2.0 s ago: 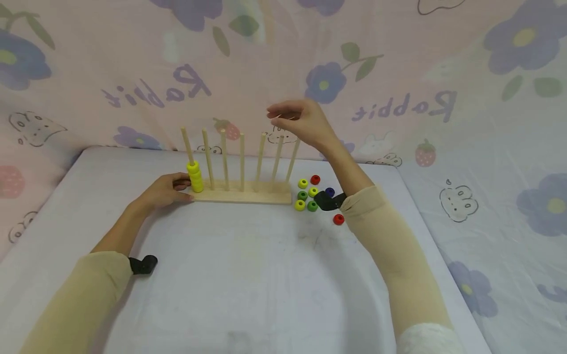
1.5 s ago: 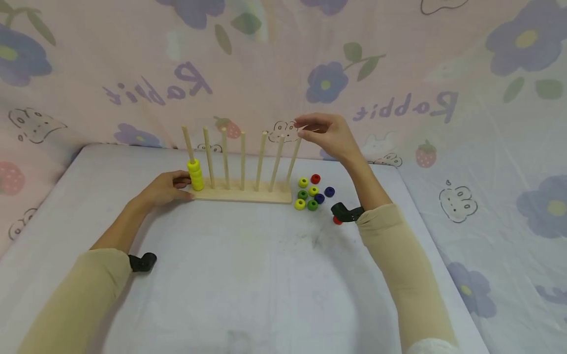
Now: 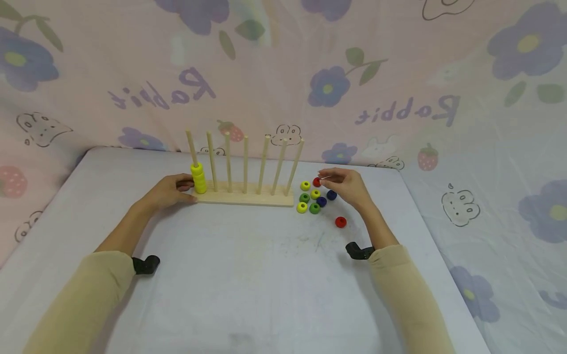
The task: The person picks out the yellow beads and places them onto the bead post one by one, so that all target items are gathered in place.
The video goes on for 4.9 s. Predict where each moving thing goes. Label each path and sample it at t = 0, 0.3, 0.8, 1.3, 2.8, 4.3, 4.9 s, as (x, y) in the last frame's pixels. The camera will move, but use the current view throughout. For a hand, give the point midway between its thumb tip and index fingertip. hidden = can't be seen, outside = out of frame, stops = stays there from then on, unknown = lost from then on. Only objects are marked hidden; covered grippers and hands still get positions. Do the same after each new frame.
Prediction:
yellow bead: (315, 194) (315, 194) (315, 194) (314, 194) (319, 182) (315, 146) (307, 128)
right hand: (323, 179) (324, 186) (322, 193) (318, 194) (318, 180) (316, 145) (308, 127)

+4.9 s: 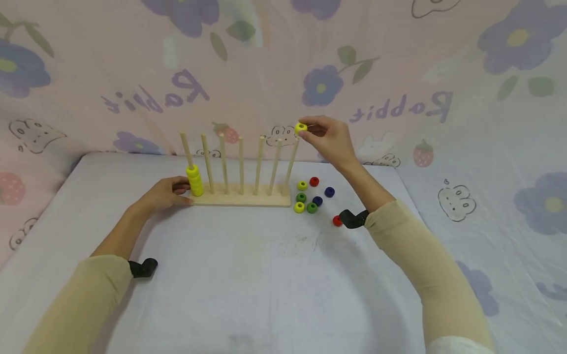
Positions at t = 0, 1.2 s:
yellow bead: (300, 128) (251, 116)
right hand: (302, 127) (251, 115)

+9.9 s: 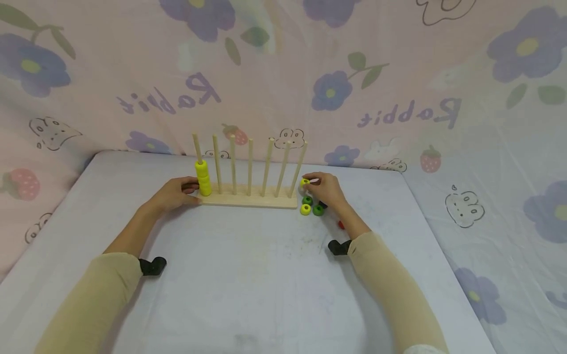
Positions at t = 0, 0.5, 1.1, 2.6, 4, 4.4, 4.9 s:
yellow bead: (305, 182) (309, 169) (310, 156) (293, 124) (229, 119) (212, 120) (195, 124)
right hand: (306, 182) (310, 169) (310, 155) (294, 123) (227, 117) (211, 121) (194, 125)

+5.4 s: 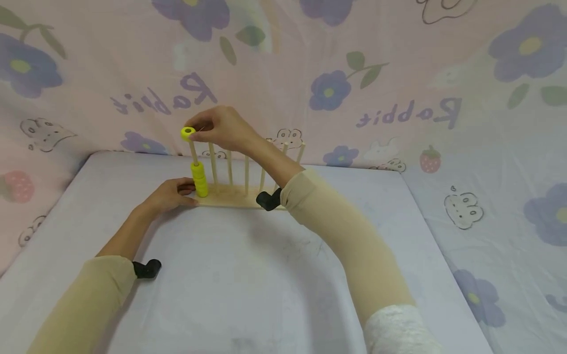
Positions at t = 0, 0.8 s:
yellow bead: (188, 133) (192, 149)

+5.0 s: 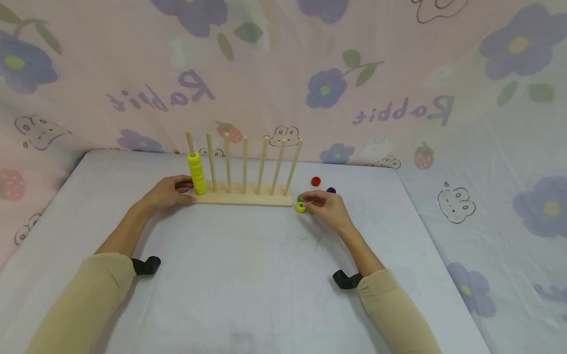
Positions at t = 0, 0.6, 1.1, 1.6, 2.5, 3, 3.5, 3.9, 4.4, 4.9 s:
yellow bead: (300, 206) (300, 207) (296, 210) (294, 211) (292, 211) (293, 201) (288, 190) (285, 178) (275, 166) (263, 152)
right hand: (305, 202) (306, 204) (301, 208) (298, 210) (292, 212) (293, 202) (288, 191) (285, 179) (274, 167) (262, 153)

